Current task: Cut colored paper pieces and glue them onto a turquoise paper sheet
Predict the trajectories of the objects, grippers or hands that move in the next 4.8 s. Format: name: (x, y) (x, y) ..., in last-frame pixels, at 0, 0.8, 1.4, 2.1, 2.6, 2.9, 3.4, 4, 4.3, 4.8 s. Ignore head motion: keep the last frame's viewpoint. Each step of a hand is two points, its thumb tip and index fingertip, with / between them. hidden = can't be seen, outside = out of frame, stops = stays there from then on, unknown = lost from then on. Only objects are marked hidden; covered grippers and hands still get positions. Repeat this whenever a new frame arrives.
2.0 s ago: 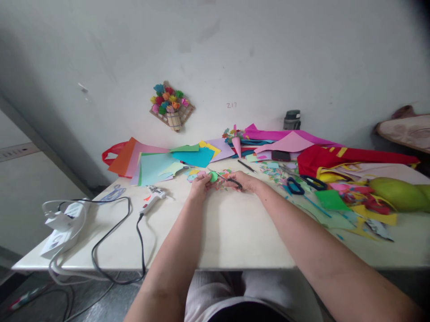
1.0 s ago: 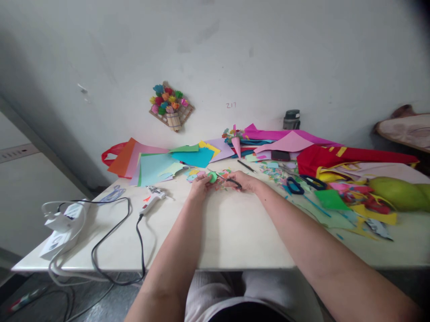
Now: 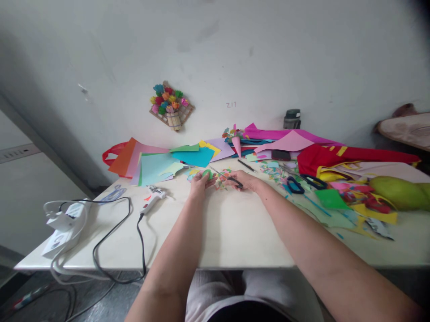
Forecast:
small green paper piece: (207, 174) (207, 174) (207, 174) (208, 174) (207, 173) (207, 173) (206, 174) (216, 177) (220, 177) (220, 176)
left hand: (211, 172)/(209, 174) (207, 172)/(206, 172) (207, 172)/(206, 172) (207, 172)/(207, 172) (207, 172)/(206, 172) (207, 172)/(206, 172) (208, 172)/(206, 172) (220, 178)/(216, 178) (224, 181)/(219, 180) (221, 177)/(216, 179)
right hand: (223, 183)/(225, 183) (221, 186)/(224, 185) (220, 187)/(223, 185) (221, 185)/(224, 185) (220, 186)/(223, 185) (221, 185)/(224, 185) (221, 185)/(223, 184) (223, 180)/(226, 173) (225, 178)/(225, 170) (225, 176)/(226, 169)

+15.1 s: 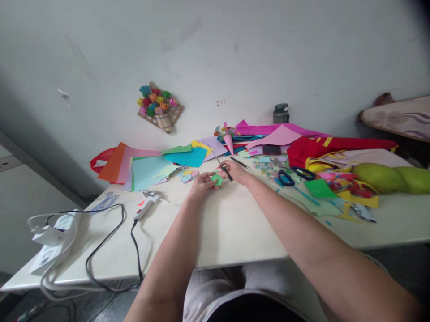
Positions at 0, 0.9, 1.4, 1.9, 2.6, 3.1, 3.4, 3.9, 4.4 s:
black-handled scissors: (224, 170) (221, 172) (221, 177) stops
small green paper piece: (216, 180) (207, 173) (202, 173) stops
left hand: (218, 181)/(216, 174) (209, 173)/(207, 176) (203, 173)/(202, 174) stops
right hand: (218, 175)/(218, 169) (215, 179)/(218, 175) (215, 181)/(217, 182) (213, 183)/(216, 183) stops

